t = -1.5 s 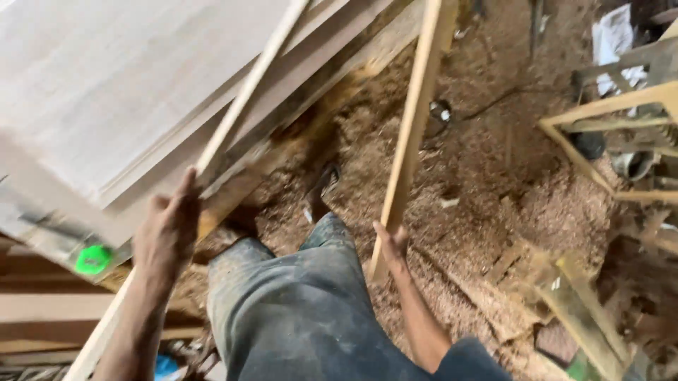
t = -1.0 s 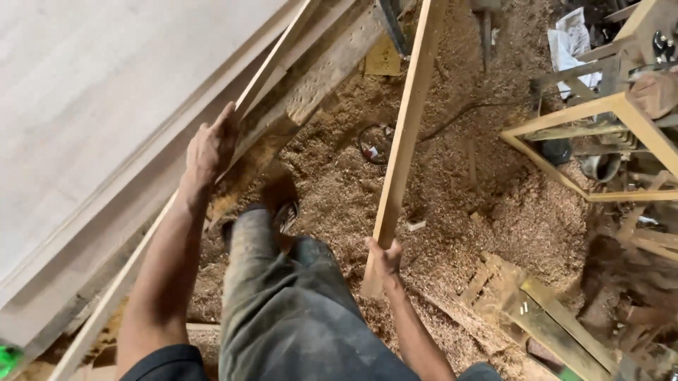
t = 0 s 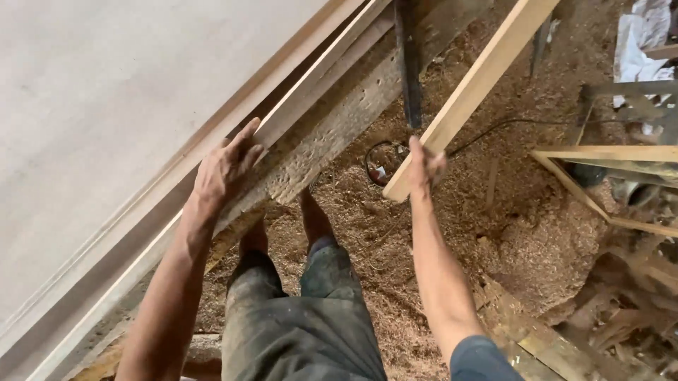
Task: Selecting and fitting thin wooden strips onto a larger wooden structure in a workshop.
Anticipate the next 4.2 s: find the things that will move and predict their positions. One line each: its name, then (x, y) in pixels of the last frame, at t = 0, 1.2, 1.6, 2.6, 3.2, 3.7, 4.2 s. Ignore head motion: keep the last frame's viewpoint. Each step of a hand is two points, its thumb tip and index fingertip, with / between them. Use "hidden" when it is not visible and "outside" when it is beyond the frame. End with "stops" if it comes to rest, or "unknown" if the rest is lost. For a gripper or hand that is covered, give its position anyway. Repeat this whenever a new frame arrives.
long thin pale wooden strip: (228, 169) (238, 146) (247, 140) (173, 204) (172, 199) (184, 176) (182, 190)
wooden slat with rounded end: (487, 69) (464, 42) (526, 94) (210, 150) (240, 152) (238, 150) (241, 155)
left hand: (259, 152)/(254, 125) (274, 108)/(268, 108) (270, 122)/(264, 117) (173, 198)/(169, 201) (179, 193)/(166, 193) (192, 171)/(188, 175) (201, 171)/(187, 157)
right hand: (406, 140)/(435, 153) (385, 139)/(399, 143) (431, 151)/(439, 152) (256, 223)/(265, 205) (287, 216)/(297, 204) (288, 215)/(298, 209) (312, 238)/(316, 231)

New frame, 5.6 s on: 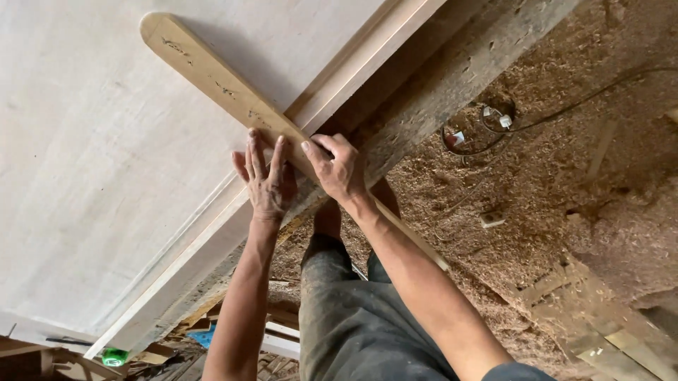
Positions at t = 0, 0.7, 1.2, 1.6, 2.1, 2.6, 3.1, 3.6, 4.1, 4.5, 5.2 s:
long thin pale wooden strip: (270, 164) (275, 168) (271, 164) (271, 169) (272, 162) (287, 142) (299, 130) stops
wooden slat with rounded end: (281, 132) (280, 128) (277, 122) (283, 122) (284, 125) (290, 127) (307, 137) (316, 147) stops
left hand: (285, 161)/(283, 138) (286, 159)/(286, 136) (284, 159)/(289, 135) (286, 159)/(296, 132) (292, 149)/(284, 131) (297, 135)/(268, 108) (294, 134)/(267, 105) (296, 131)/(268, 104) (289, 134)/(266, 104) stops
right hand: (305, 146)/(312, 143) (306, 143)/(313, 139) (309, 143)/(314, 139) (314, 141)/(317, 137) (310, 141)/(316, 136) (310, 140)/(316, 138) (321, 141)/(321, 141) (348, 172)/(344, 167) stops

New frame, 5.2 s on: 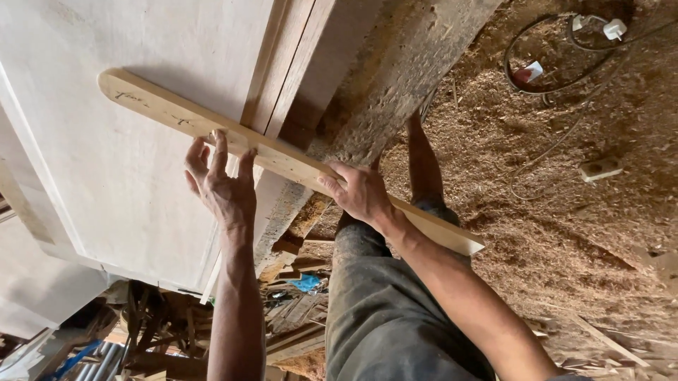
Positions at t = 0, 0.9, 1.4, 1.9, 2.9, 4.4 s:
long thin pale wooden strip: (269, 138) (253, 175) (253, 175) (253, 175) (249, 223) (338, 357)
wooden slat with rounded end: (281, 158) (283, 147) (288, 155) (274, 147) (333, 239) (206, 246)
left hand: (254, 151)/(221, 130) (185, 121)/(165, 97) unknown
right hand: (321, 178)/(326, 167) (315, 189)/(332, 168) (280, 182)/(289, 142) (266, 193)/(268, 133) (328, 275)/(300, 236) outside/(340, 358)

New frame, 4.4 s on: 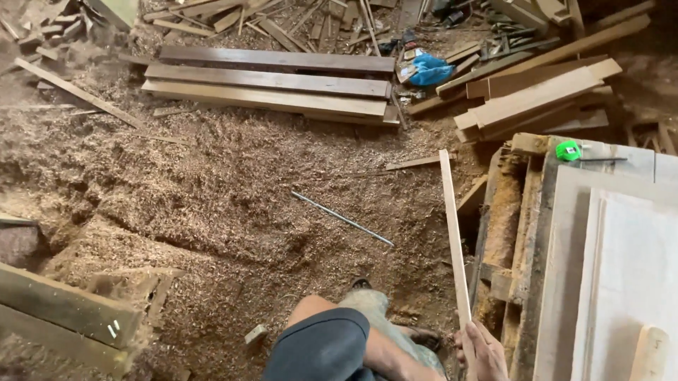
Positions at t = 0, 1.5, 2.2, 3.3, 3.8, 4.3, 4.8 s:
long thin pale wooden strip: (464, 317) (389, 326) (384, 331) outside outside outside outside
wooden slat with rounded end: (646, 360) (646, 360) (646, 360) (646, 360) (646, 360) outside outside
left hand: outside (368, 145)/(369, 146) (366, 166)/(374, 165) (441, 249)/(442, 247) (544, 372)/(543, 369) outside (627, 375)/outside
right hand: (470, 322)/(461, 316) (382, 360)/(410, 340) (387, 365)/(390, 353) outside outside outside outside

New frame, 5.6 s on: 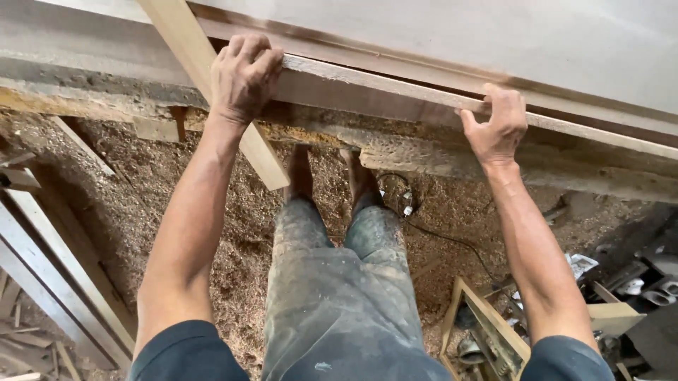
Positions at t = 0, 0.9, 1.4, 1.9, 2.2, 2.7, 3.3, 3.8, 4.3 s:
wooden slat with rounded end: (201, 58) (219, 107) (360, 122) (365, 111) (372, 106) (390, 111) (396, 122) stops
left hand: (282, 57)/(274, 57) (241, 117)/(187, 68) (350, 188)/(341, 151) (368, 165)/(361, 124) (372, 167)/(363, 124) (388, 162)/(381, 122) stops

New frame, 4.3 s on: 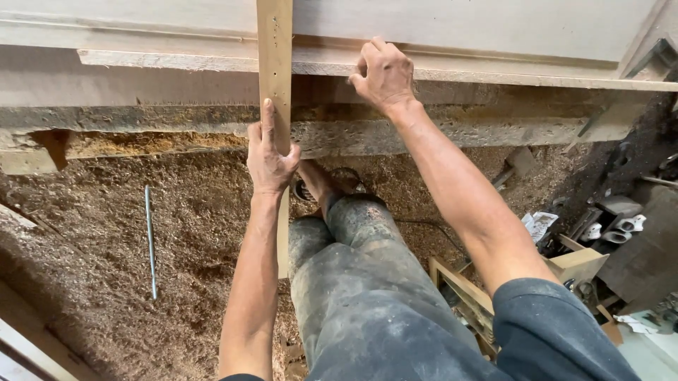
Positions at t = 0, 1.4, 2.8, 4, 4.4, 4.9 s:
long thin pale wooden strip: (383, 72) (374, 78) (406, 77) (435, 72) (439, 72) (444, 75)
wooden slat with rounded end: (275, 101) (129, 143) (284, 124) (299, 125) (303, 106) (301, 116)
left hand: (292, 142)/(263, 106) (190, 198)/(126, 180) (291, 194)/(271, 158) (312, 177)/(289, 147) (317, 159)/(293, 127) (311, 161)/(289, 127)
right hand: (359, 67)/(366, 69) (321, 75)/(324, 68) (373, 79)/(387, 74) (390, 72)/(410, 72) stops

